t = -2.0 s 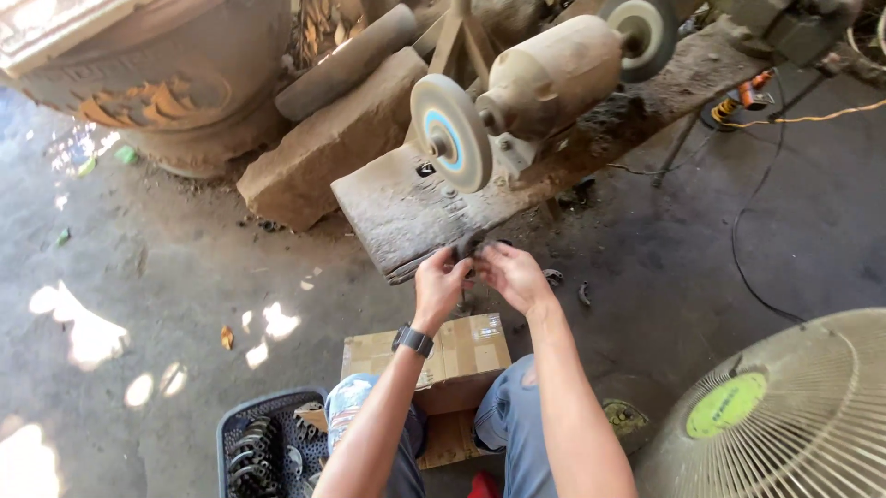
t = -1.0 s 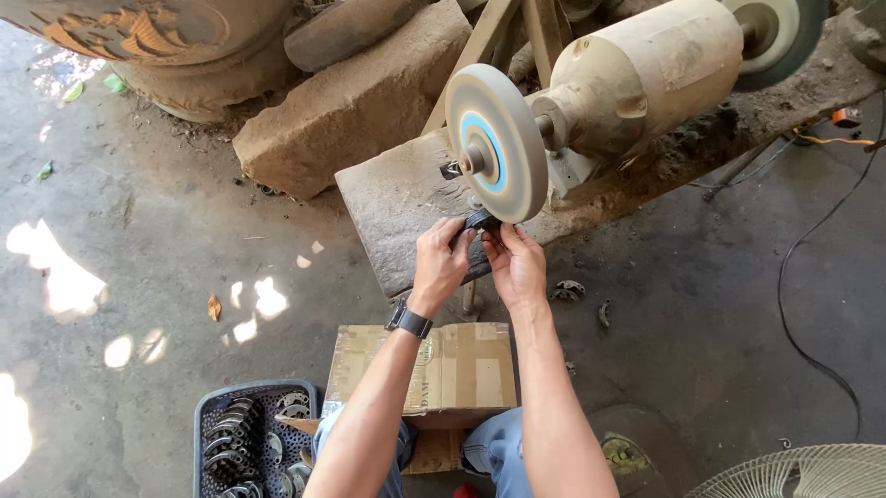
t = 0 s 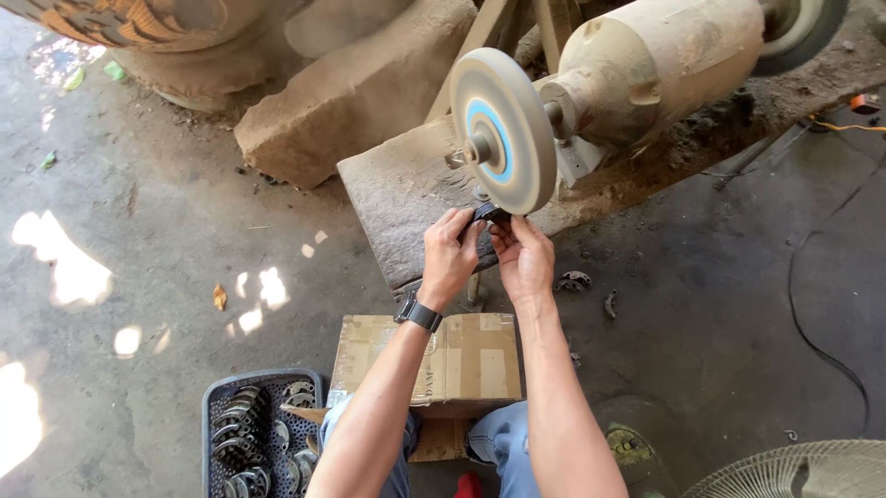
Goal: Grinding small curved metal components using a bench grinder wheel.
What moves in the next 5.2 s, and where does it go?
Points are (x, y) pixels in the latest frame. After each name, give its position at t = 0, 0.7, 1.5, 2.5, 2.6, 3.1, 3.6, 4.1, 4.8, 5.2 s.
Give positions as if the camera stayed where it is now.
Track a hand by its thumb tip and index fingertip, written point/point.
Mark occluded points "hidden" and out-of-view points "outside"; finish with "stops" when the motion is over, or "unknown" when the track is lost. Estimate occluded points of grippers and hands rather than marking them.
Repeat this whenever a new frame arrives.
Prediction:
curved metal clutch shoe: (489, 213) (492, 213) (484, 219) (480, 216) (480, 217) (479, 214) (472, 213) stops
left hand: (480, 223)/(477, 213) (480, 229)/(478, 219) (478, 235)/(471, 234) (469, 233)/(466, 225) (472, 231)/(470, 222) (462, 236)/(460, 225) (459, 235)/(456, 230) (457, 233)/(454, 224) stops
right hand: (520, 214)/(509, 208) (519, 215)/(509, 207) (513, 214)/(506, 207) (505, 212)/(499, 204) (508, 213)/(501, 204) (499, 217)/(491, 209) (495, 215)/(486, 206) stops

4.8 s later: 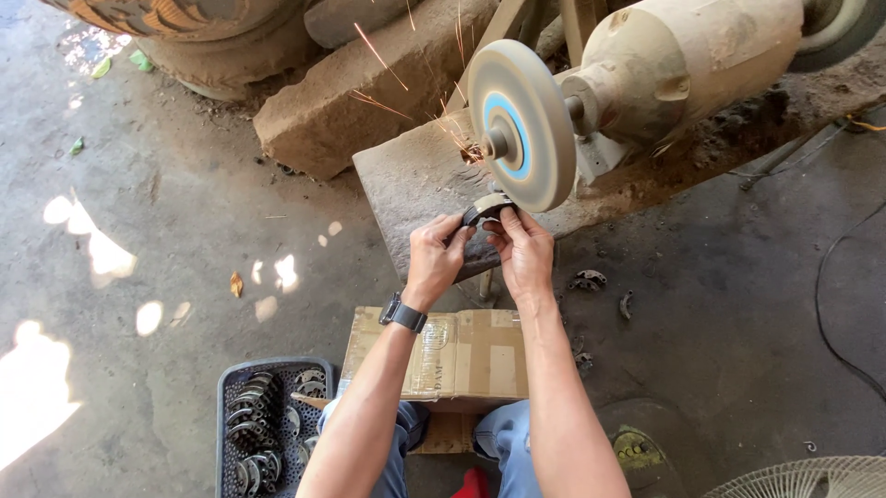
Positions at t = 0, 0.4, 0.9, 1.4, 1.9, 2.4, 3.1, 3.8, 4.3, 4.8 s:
curved metal clutch shoe: (487, 206) (487, 205) (485, 208) (481, 210) (488, 203) (489, 204) (493, 211) (518, 210) stops
left hand: (469, 229)/(469, 216) (469, 227)/(469, 214) (469, 229)/(467, 217) (461, 231)/(463, 223) (474, 226)/(470, 219) (472, 226)/(469, 213) (475, 227)/(472, 212) (503, 210)/(501, 203) stops
right hand: (510, 210)/(500, 201) (506, 209)/(498, 201) (507, 211)/(498, 203) (501, 214)/(493, 207) (510, 205)/(503, 198) (513, 206)/(506, 198) (518, 216)/(507, 208) (547, 213)/(533, 205) stops

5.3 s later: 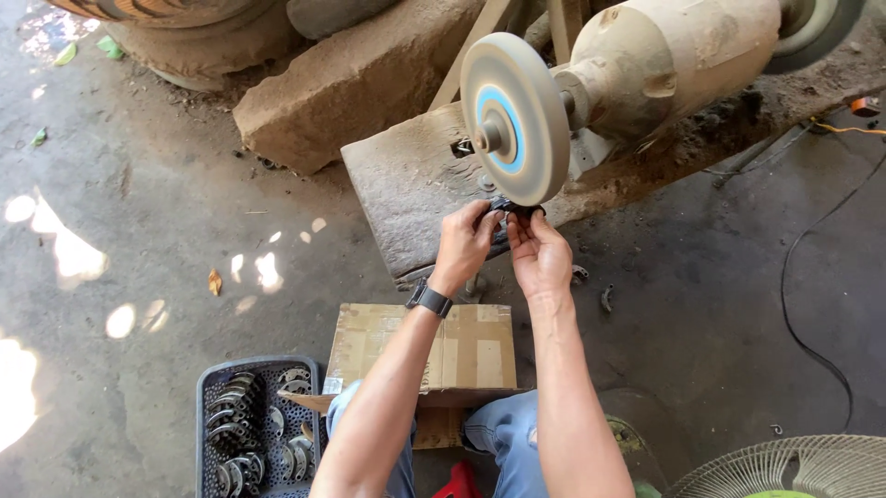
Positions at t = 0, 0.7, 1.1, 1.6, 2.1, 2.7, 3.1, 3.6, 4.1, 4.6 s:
curved metal clutch shoe: (512, 206) (512, 204) (514, 204) (517, 209) (508, 206) (513, 208) (500, 203) (493, 205) (499, 199) (487, 199)
left hand: (497, 213)/(493, 211) (502, 207)/(499, 202) (505, 206)/(505, 197) (506, 212)/(500, 209) (499, 209)/(499, 204) (500, 216)/(496, 201) (486, 213)/(482, 201) (471, 216)/(470, 203) stops
right hand: (540, 210)/(529, 205) (546, 205)/(534, 198) (550, 206)/(538, 200) (549, 211)/(535, 205) (545, 206)/(529, 201) (544, 211)/(530, 203) (530, 208)/(517, 200) (516, 211)/(504, 204) (522, 205)/(511, 197) (516, 202)/(508, 191)

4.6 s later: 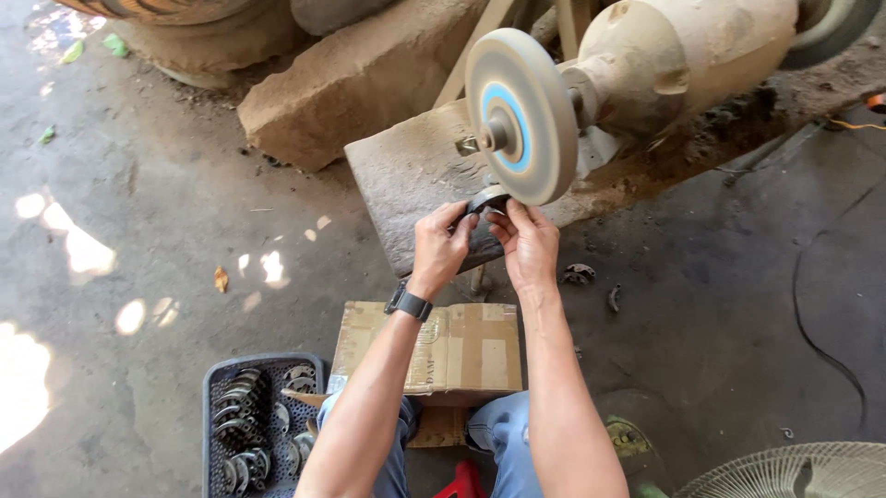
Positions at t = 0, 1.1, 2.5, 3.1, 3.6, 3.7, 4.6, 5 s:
curved metal clutch shoe: (487, 199) (490, 202) (486, 196) (479, 194) (479, 198) (481, 196) (518, 209) (520, 206)
left hand: (472, 217)/(471, 204) (479, 220)/(476, 208) (469, 221)/(465, 217) (461, 216)/(460, 209) (461, 220)/(460, 208) (462, 219)/(459, 206) (499, 215)/(493, 211) (507, 214)/(506, 209)
right hand: (516, 201)/(509, 191) (521, 203)/(512, 196) (506, 199)/(498, 192) (502, 197)/(495, 190) (500, 203)/(493, 195) (500, 203)/(492, 194) (540, 214)/(528, 206) (549, 204)/(538, 199)

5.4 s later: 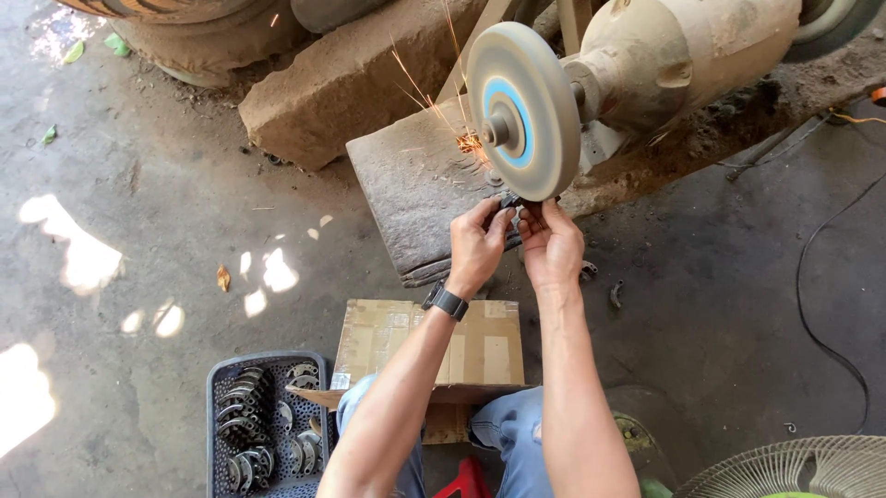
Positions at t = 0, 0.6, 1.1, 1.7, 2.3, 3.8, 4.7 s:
curved metal clutch shoe: (519, 202) (512, 201) (523, 208) (492, 208) (520, 202) (231, 373) (321, 391)
left hand: (508, 210)/(504, 202) (493, 218)/(488, 210) (500, 210)/(492, 220) (485, 231)/(477, 245) (492, 215)/(499, 201) (251, 398)/(244, 384) (339, 409)/(343, 407)
right hand: (553, 196)/(539, 194) (537, 208)/(524, 205) (543, 212)/(531, 210) (515, 198)/(506, 197) (538, 210)/(532, 203) (246, 339)/(242, 331) (258, 367)/(260, 356)

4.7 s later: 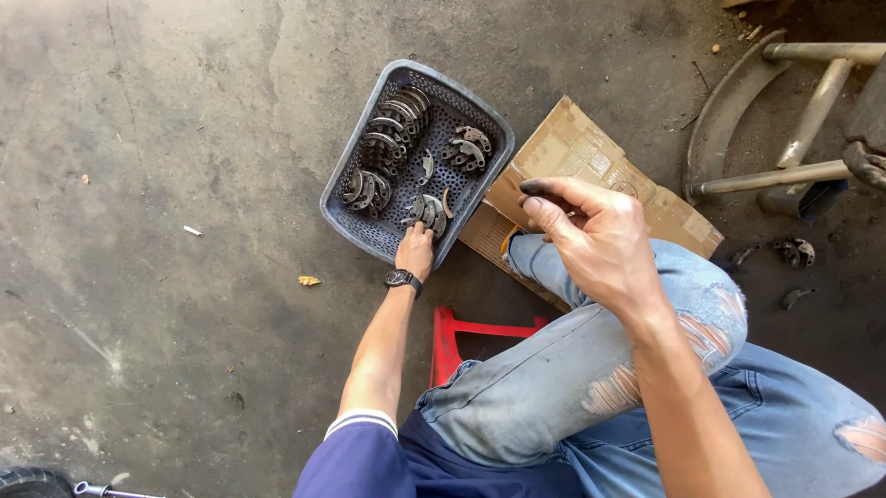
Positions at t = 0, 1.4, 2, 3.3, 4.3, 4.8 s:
curved metal clutch shoe: (426, 167) (413, 188) (430, 234) hidden hidden hidden
dark curved metal clutch shoe: hidden hidden hidden outside (856, 433) outside
left hand: (426, 239)/(429, 239) (415, 209)/(402, 206) (426, 235)/(417, 238) (862, 494)/(864, 468) (836, 436)/(827, 412) outside/(885, 385)
right hand: (531, 205)/(528, 187) (534, 211)/(536, 188) (532, 224)/(536, 204) (674, 369)/(668, 363) (656, 339)/(666, 345) (873, 358)/(875, 354)

